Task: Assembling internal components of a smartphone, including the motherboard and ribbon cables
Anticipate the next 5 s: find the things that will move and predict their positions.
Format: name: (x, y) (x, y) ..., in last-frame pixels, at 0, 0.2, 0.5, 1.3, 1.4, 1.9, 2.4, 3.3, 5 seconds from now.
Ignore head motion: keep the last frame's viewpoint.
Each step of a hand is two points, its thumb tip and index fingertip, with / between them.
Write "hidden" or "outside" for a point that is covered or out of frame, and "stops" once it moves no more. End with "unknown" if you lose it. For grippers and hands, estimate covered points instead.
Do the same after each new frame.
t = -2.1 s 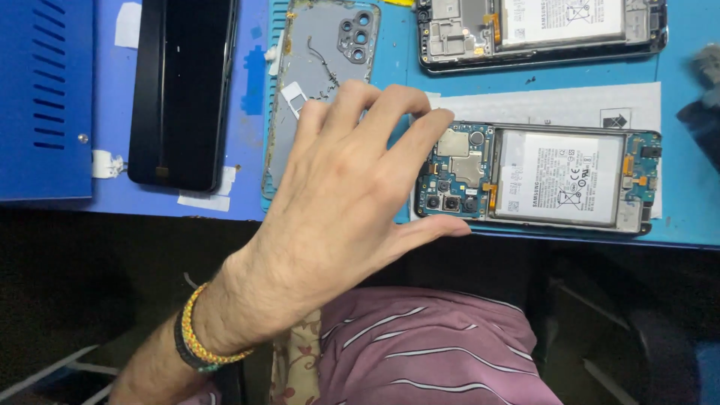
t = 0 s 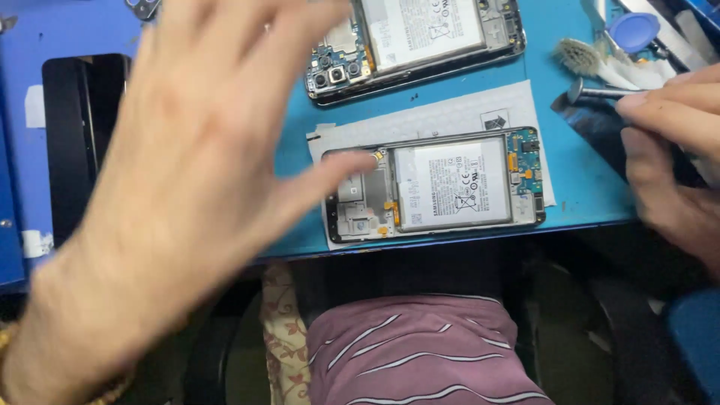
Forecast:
small charging port board: (524, 160) (524, 160) (524, 160) (524, 160) (524, 160) (511, 162) (511, 159) (506, 150) hidden
phone frame with battery and handwritten mark: (434, 187) (434, 187) (429, 182) (434, 181) (434, 181) (435, 183) (435, 182) (440, 184) (291, 171)
left hand: (386, 199)/(348, 51) (458, 267)/(427, 138) (469, 235)/(441, 132) (467, 232)/(447, 135) (467, 232)/(447, 135) (466, 235)/(448, 137) (468, 236)/(447, 138) (466, 240)/(446, 136) (169, 230)/(161, 237)
right hand: (632, 136)/(629, 98) (591, 178)/(586, 142) (547, 225)/(539, 171) (558, 250)/(526, 168) (569, 253)/(528, 166) (571, 202)/(525, 171) (525, 187)/(524, 180) (499, 185)/(534, 131) unknown

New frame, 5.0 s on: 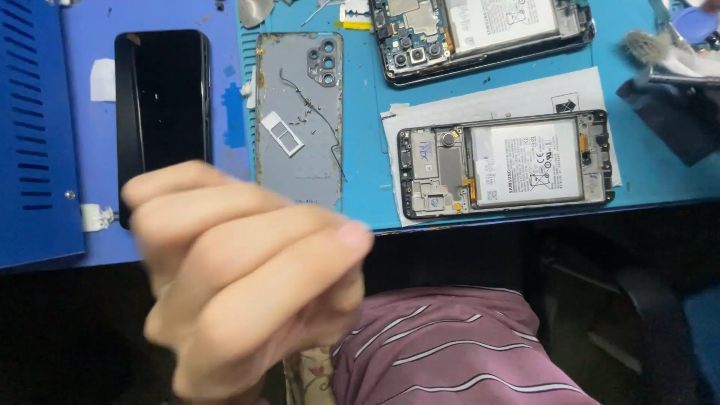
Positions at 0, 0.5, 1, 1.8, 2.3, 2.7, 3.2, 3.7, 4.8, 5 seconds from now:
phone frame with battery and handwritten mark: (505, 165) (521, 183) (517, 171) (504, 170) (491, 171) (495, 172) (503, 170) (520, 156) (550, 140) (550, 140)
white paper sheet: (495, 102) (498, 116) (492, 115) (497, 120) (492, 118) (492, 119) (494, 117) (509, 104) (565, 58) (565, 58)
left hand: (349, 225)/(347, 232) (456, 243)/(419, 126) (448, 239)/(404, 121) (438, 236)/(385, 112) (434, 237)/(387, 114) (430, 236)/(391, 119) (432, 237)/(408, 140) (437, 236)/(411, 112) (574, 165)/(514, 16) (573, 165)/(516, 21)

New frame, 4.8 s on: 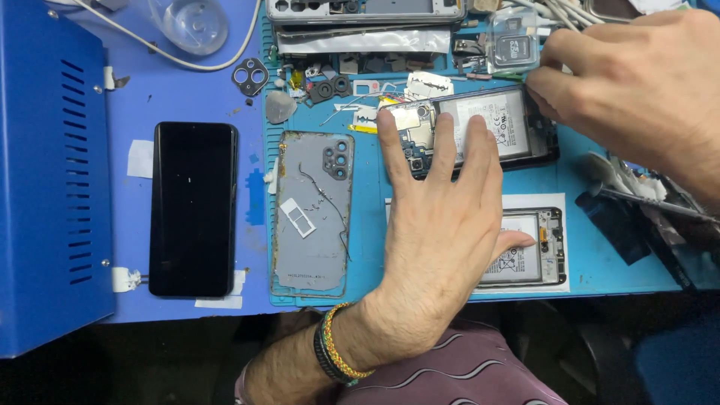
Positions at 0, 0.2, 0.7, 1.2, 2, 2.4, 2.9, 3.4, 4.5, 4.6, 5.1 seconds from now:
thin blue antenna cable: hidden hidden hidden hidden (533, 91) (519, 88) hidden hidden (498, 264) (500, 262) (504, 224)
left hand: (530, 242)/(486, 128) (529, 241)/(487, 131) (529, 243)/(487, 126) (528, 242)/(488, 127) (530, 239)/(488, 129) (531, 240)/(486, 131) (529, 236)/(490, 130) (432, 243)/(420, 207) (465, 267)/(455, 275) (463, 264)/(454, 274) (452, 279)/(446, 285)
right hand: (544, 83)/(561, 78) (560, 73)/(565, 82) (567, 88)/(559, 59) (572, 94)/(548, 67) (541, 73)/(549, 65) (524, 86)/(541, 81) (561, 50)/(576, 50) (638, 206)/(639, 222) (543, 266)/(540, 285) (544, 261)/(545, 273) (546, 235)/(541, 214)

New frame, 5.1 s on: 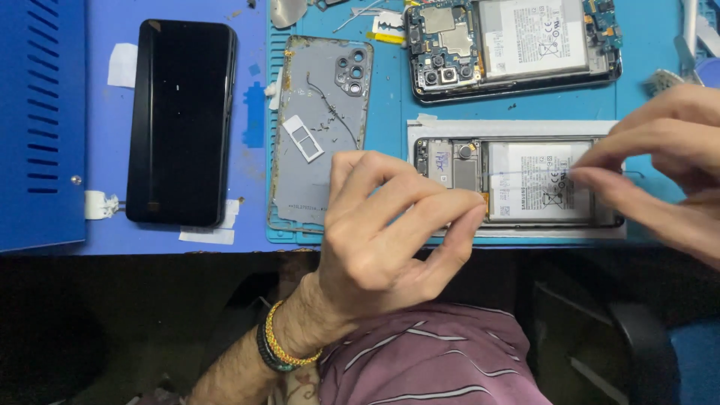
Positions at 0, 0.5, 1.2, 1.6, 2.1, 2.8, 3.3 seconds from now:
left hand: (481, 198)/(473, 206) (481, 206)/(473, 217) (500, 228)/(481, 238) (504, 231)/(476, 241) (504, 227)/(474, 239) (504, 229)/(474, 234) (506, 228)/(474, 241)
right hand: (583, 184)/(578, 160) (554, 176)/(554, 153) (601, 110)/(598, 60) (555, 64)/outside (548, 99)/(539, 83) (525, 101)/(515, 105) (527, 117)/(523, 98)

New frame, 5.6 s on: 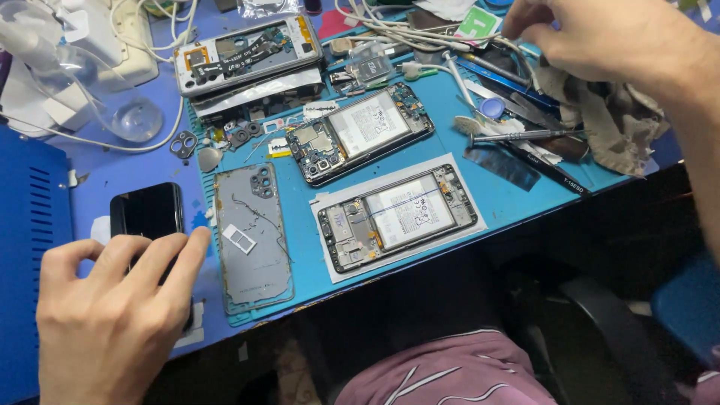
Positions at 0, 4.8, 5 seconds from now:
black screwdriver with orange collar: hidden (413, 127) (338, 155)
left hand: (164, 244)/(196, 231) (107, 249)/(107, 245) (159, 291)/(165, 278)
right hand: (519, 47)/(510, 34) (415, 136)/(400, 107) (348, 165)/(338, 137)

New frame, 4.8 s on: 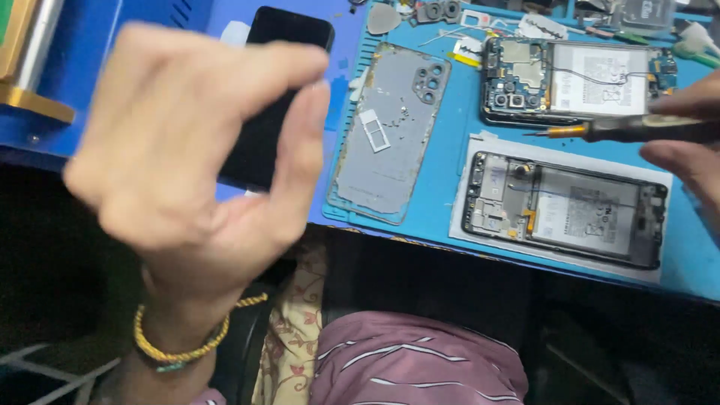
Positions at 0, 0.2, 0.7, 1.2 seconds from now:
black screwdriver with orange collar: (636, 128) (537, 111) (523, 111) (504, 104)
left hand: (342, 81)/(332, 74) (321, 158)/(334, 147) (381, 196)/(375, 182) (380, 192)/(376, 183)
right hand: (629, 139)/(640, 95) (541, 129)/(553, 90) (523, 133)/(531, 90) (503, 128)/(513, 81)

